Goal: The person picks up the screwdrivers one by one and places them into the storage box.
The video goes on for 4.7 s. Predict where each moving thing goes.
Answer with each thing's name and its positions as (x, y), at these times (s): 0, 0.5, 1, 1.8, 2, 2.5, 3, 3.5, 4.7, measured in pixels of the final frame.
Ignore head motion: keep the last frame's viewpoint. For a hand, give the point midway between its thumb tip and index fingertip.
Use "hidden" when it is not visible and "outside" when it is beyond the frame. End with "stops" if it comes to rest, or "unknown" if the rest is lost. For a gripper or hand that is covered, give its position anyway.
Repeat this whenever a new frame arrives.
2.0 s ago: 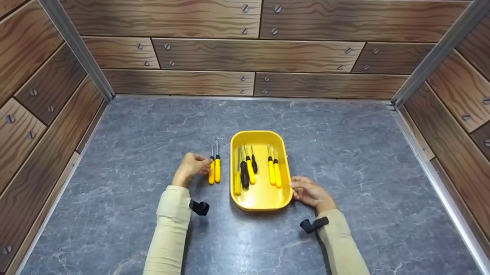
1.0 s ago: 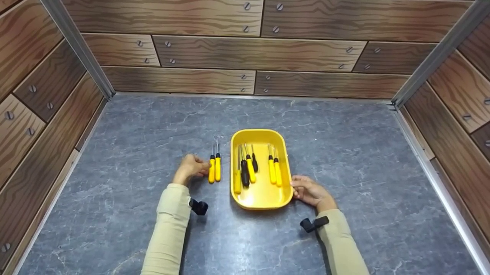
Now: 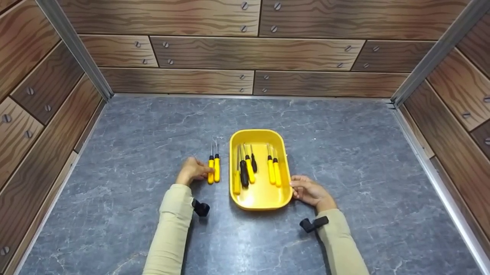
yellow screwdriver with black collar: (211, 163) (211, 164) (209, 164) (208, 162) (208, 161) (209, 159) (213, 158) (215, 156) (230, 154)
left hand: (219, 173) (218, 174) (217, 171) (216, 169) (216, 168) (217, 167) (220, 167) (222, 165) (237, 164)

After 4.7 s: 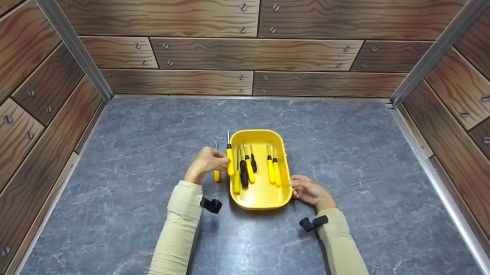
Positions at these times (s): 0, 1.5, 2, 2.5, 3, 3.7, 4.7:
yellow screwdriver with black collar: (230, 154) (249, 153) (253, 154) (255, 155) (260, 157) (261, 158) (265, 162)
left hand: (236, 164) (255, 165) (260, 165) (262, 166) (264, 167) (263, 167) (267, 170)

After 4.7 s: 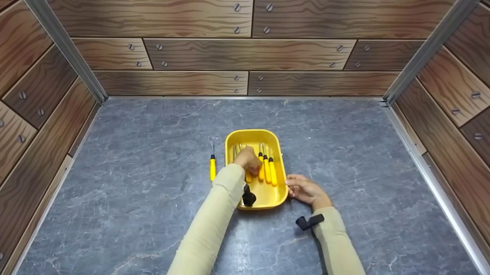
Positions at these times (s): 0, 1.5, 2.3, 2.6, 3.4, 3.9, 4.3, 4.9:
left hand: (263, 169) (263, 167) (260, 160) (256, 157) (244, 155) (236, 155) (232, 158) (224, 164)

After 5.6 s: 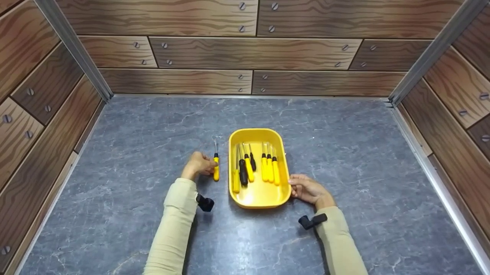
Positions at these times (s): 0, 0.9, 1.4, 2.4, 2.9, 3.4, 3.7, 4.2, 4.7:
yellow screwdriver with black collar: (216, 161) (216, 161) (216, 161) (216, 160) (215, 158) (215, 157) (216, 156) (218, 153) (221, 151)

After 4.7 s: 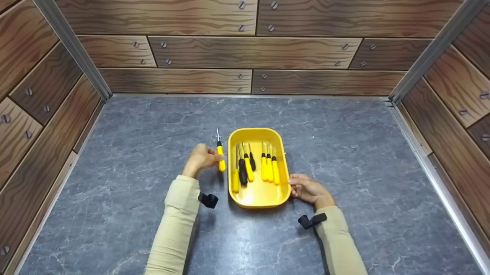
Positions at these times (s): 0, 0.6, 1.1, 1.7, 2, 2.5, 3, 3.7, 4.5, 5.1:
yellow screwdriver with black collar: (220, 151) (225, 149) (231, 150) (238, 150) (243, 151) (248, 151) (253, 152) (258, 153) (259, 156) (259, 159)
left hand: (230, 162) (235, 160) (241, 159) (247, 161) (251, 162) (256, 161) (260, 162) (264, 162) stops

